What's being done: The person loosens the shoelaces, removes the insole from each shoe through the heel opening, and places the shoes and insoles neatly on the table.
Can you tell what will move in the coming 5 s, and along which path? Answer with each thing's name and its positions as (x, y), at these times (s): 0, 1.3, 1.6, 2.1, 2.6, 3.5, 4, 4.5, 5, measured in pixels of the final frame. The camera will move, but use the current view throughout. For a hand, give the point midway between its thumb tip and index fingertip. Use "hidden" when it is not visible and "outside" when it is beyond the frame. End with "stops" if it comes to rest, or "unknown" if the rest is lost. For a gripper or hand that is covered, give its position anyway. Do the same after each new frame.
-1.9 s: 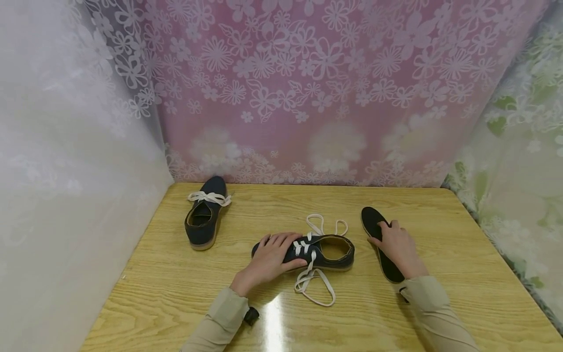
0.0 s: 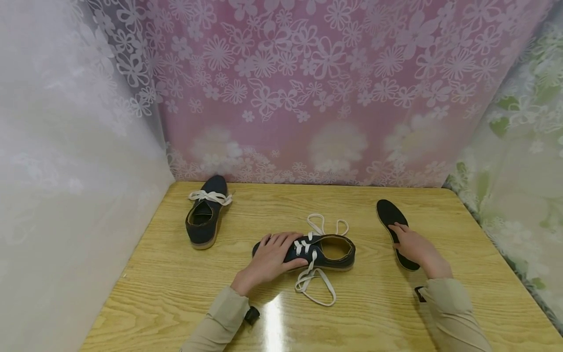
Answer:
right hand: (395, 235) (334, 233) (337, 235) (344, 232) (338, 234) (338, 228) (330, 231) (330, 233) (331, 236)

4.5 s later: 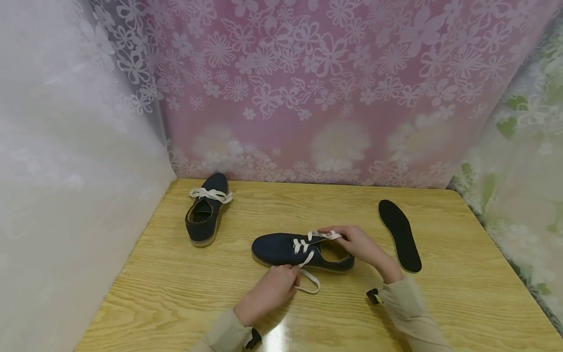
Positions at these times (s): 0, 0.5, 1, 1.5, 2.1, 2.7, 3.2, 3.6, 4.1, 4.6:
left hand: (302, 283) (299, 273) (300, 269) (301, 266) (292, 259) (291, 242) (296, 236) (307, 242) (310, 255) (309, 256)
right hand: (330, 233) (331, 236) (333, 238) (334, 240) (324, 247) (323, 242) (320, 243) (320, 245) (322, 256) (322, 258)

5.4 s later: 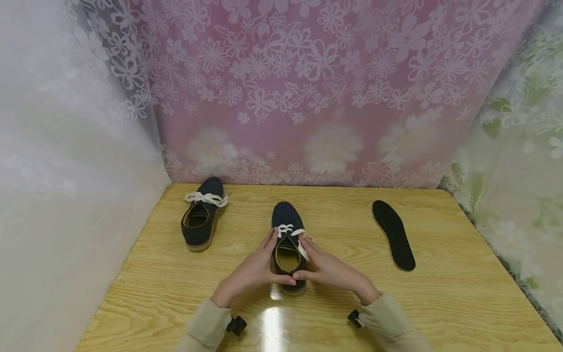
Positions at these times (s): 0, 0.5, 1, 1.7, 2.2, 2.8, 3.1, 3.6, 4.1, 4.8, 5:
navy sneaker with white laces: (288, 246) (277, 243) (265, 238) (250, 224) (247, 213) stops
left hand: (292, 251) (279, 248) (265, 241) (250, 228) (247, 217) (245, 216) (240, 216) (202, 203) (197, 212) (200, 220) (202, 223)
right hand: (303, 253) (289, 248) (274, 241) (260, 226) (257, 214) (266, 204) (267, 203) (241, 209) (212, 227) (210, 239) (213, 240)

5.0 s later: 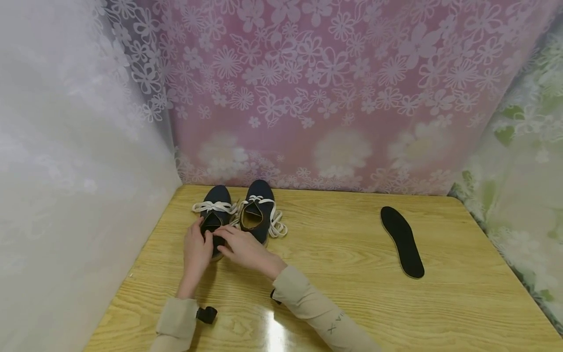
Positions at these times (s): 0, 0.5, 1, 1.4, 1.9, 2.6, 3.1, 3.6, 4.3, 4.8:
navy sneaker with white laces: (216, 223) (216, 226) (216, 227) (216, 230) (220, 238) (229, 252) (231, 254) (234, 256) (245, 262) (252, 267)
left hand: (212, 223) (215, 225) (223, 209) (222, 214) (227, 223) (237, 235) (227, 224) (227, 230) (234, 245) (245, 258)
right hand: (222, 240) (228, 244) (228, 246) (231, 247) (238, 254) (254, 261) (247, 261) (250, 261) (268, 259) (271, 262)

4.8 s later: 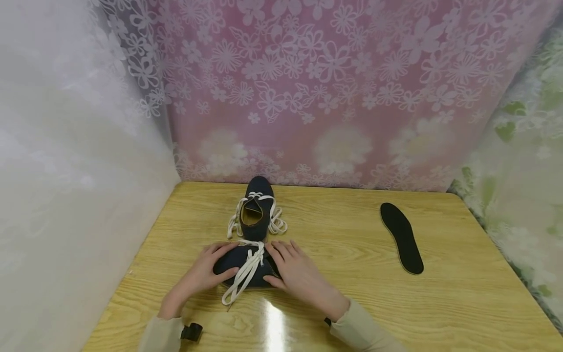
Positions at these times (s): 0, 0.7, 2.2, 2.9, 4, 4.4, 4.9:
navy sneaker with white laces: (252, 264) (268, 265) (309, 258) (315, 253) stops
left hand: (245, 255) (258, 261) (297, 253) (304, 247) (313, 243) stops
right hand: (271, 260) (284, 258) (320, 247) (326, 243) (319, 245) (321, 234) (319, 232)

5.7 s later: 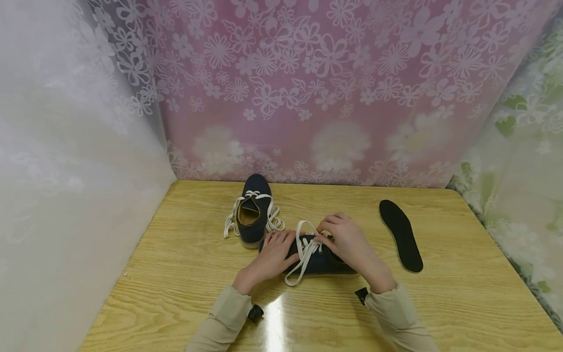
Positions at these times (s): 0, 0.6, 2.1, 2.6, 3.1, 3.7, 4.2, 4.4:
right hand: (321, 237) (326, 221) (322, 226) (324, 236) (325, 227) (319, 234) (324, 238) (323, 236)

